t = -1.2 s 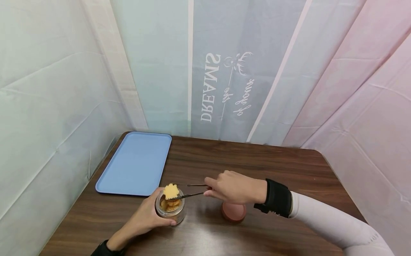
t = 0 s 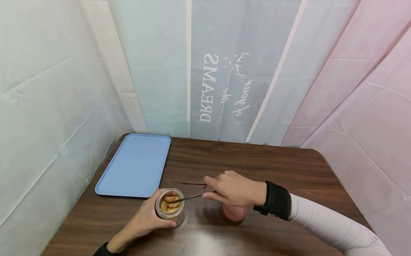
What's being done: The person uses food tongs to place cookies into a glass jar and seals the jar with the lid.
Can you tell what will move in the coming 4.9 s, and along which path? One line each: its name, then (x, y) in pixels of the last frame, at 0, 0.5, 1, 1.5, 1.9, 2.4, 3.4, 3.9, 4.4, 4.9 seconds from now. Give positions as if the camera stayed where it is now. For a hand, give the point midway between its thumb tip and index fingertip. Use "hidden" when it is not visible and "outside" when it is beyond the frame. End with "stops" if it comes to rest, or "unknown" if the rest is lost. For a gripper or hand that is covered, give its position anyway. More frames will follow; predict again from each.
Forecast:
metal food tongs: (197, 191) (191, 167) (183, 160) (175, 161) (172, 163) stops
right hand: (209, 196) (201, 173) (192, 166) (183, 166) (179, 167) (178, 171) (177, 169) (181, 166) (197, 167) (212, 179)

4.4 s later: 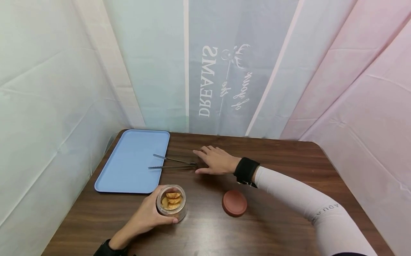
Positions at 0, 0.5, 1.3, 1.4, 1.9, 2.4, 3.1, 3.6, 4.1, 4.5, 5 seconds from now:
round reddish-brown jar lid: (234, 203) (234, 203) (234, 203) (234, 203) (231, 203) (208, 184) (173, 189) (169, 196) stops
right hand: (197, 163) (212, 175) (227, 204) (228, 206) (230, 207) (207, 192) (172, 196) (168, 202) (167, 203) stops

